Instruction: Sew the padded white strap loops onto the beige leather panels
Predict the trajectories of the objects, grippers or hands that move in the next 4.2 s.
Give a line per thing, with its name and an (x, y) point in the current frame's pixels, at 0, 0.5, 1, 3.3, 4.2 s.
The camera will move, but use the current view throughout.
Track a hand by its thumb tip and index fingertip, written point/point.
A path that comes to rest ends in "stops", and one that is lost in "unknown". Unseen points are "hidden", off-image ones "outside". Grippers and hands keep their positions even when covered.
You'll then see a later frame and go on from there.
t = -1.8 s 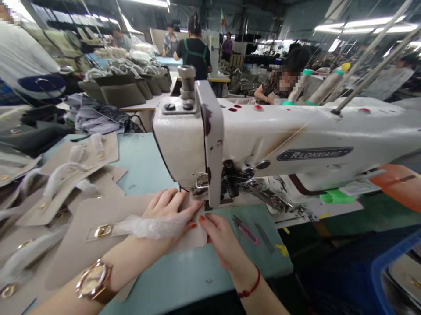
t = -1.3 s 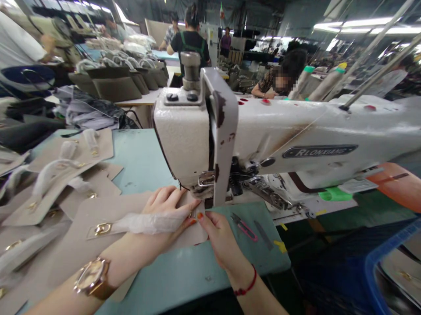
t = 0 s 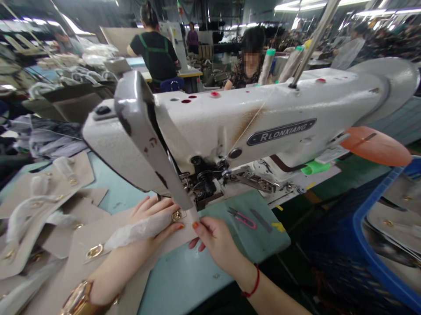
beige leather panel with white wrapped handle: (135, 234) (136, 231) (134, 230) (131, 215) hidden
right hand: (193, 222)/(189, 234) (194, 223)/(187, 234) (195, 222)/(188, 237) (188, 200)/(186, 221) (191, 219)/(190, 236)

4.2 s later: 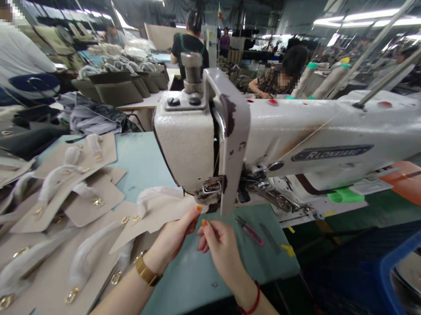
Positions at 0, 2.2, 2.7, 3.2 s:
beige leather panel with white wrapped handle: hidden (168, 234) (169, 246) (193, 259)
right hand: (203, 220)/(197, 238) (195, 208)/(183, 212) (194, 213)/(192, 229) (203, 214)/(211, 229)

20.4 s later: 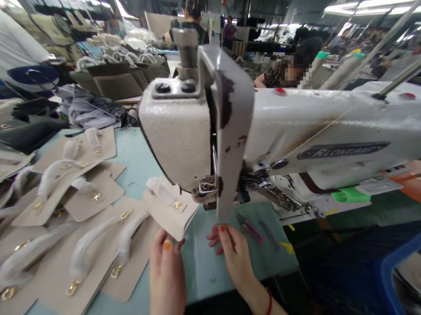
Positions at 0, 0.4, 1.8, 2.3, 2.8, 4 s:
beige leather panel with white wrapped handle: (170, 204) (168, 207) (154, 210) (154, 213) (158, 204) (152, 208)
left hand: (169, 236)/(170, 224) (173, 210)/(176, 200) (189, 208)/(181, 206) (182, 196)/(178, 189) (186, 206)/(179, 208) (198, 200)/(189, 215)
right hand: (218, 226)/(209, 233) (194, 202)/(190, 220) (206, 214)/(201, 237) (202, 203)/(196, 219) (200, 196)/(194, 213) (205, 249)/(203, 258)

